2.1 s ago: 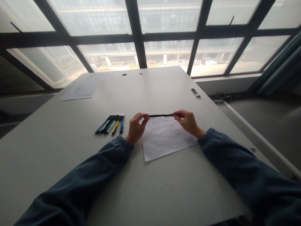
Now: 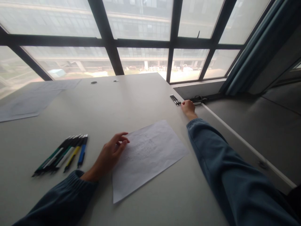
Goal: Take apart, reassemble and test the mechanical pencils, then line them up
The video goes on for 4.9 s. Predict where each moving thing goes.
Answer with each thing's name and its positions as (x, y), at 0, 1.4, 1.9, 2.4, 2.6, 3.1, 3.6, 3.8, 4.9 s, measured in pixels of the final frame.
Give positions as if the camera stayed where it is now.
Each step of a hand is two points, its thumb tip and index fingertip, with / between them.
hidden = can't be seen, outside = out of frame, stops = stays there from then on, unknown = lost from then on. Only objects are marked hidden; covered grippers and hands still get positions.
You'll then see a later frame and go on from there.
black mechanical pencil: (55, 156) (55, 156) hidden hidden hidden (60, 147) (99, 143) (114, 143) (137, 137)
left hand: (126, 142)/(126, 135) (130, 147)/(132, 144) (93, 136)/(94, 135) (65, 154)/(63, 153) (67, 156)/(65, 154) (68, 145)/(64, 147) (102, 145)/(102, 145) (118, 144)/(119, 143) (124, 145)/(125, 139)
right hand: (182, 104)/(182, 105) (178, 103)/(176, 106) (155, 135)/(155, 138) (156, 135)/(156, 137) (155, 135)/(156, 137) (155, 136)/(155, 138) (152, 133)/(150, 135) (142, 142)/(142, 141) (153, 134)/(151, 132)

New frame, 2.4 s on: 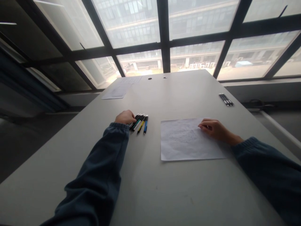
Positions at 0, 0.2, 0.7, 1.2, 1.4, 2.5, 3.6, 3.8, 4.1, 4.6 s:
black mechanical pencil: hidden hidden (137, 116) (161, 119) (172, 122) (187, 123) stops
left hand: (136, 122)/(135, 121) (137, 124)/(135, 122) (140, 117)/(137, 117) (163, 121)/(161, 122) (175, 123)/(173, 123) stops
right hand: (200, 127)/(199, 130) (200, 127)/(199, 129) (200, 128)/(198, 130) (199, 124)/(196, 125) (191, 128)/(189, 128) (201, 124)/(199, 122) (201, 122)/(201, 122) stops

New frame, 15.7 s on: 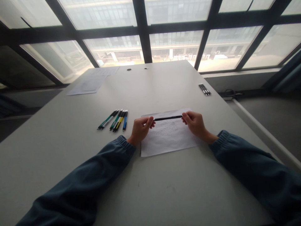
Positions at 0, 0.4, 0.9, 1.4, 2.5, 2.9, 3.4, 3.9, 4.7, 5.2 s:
left hand: (153, 117)/(154, 125) (153, 117)/(154, 125) (153, 117)/(154, 126) (153, 117)/(154, 126) (153, 117)/(153, 127) (153, 117)/(153, 128) (153, 117)/(153, 128) (154, 118)/(154, 127) (157, 121)/(156, 117) (158, 124)/(158, 124)

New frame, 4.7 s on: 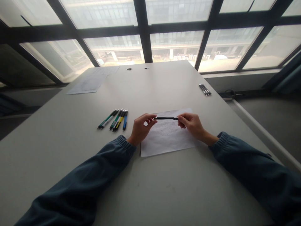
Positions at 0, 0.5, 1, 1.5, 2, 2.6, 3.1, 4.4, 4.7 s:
left hand: (157, 121)/(156, 117) (158, 124)/(158, 124) (156, 123)/(153, 130) (161, 126)/(157, 117) (158, 122)/(157, 121) (155, 120)/(154, 130) (159, 123)/(157, 120) (151, 116)/(152, 124) (156, 118)/(157, 116)

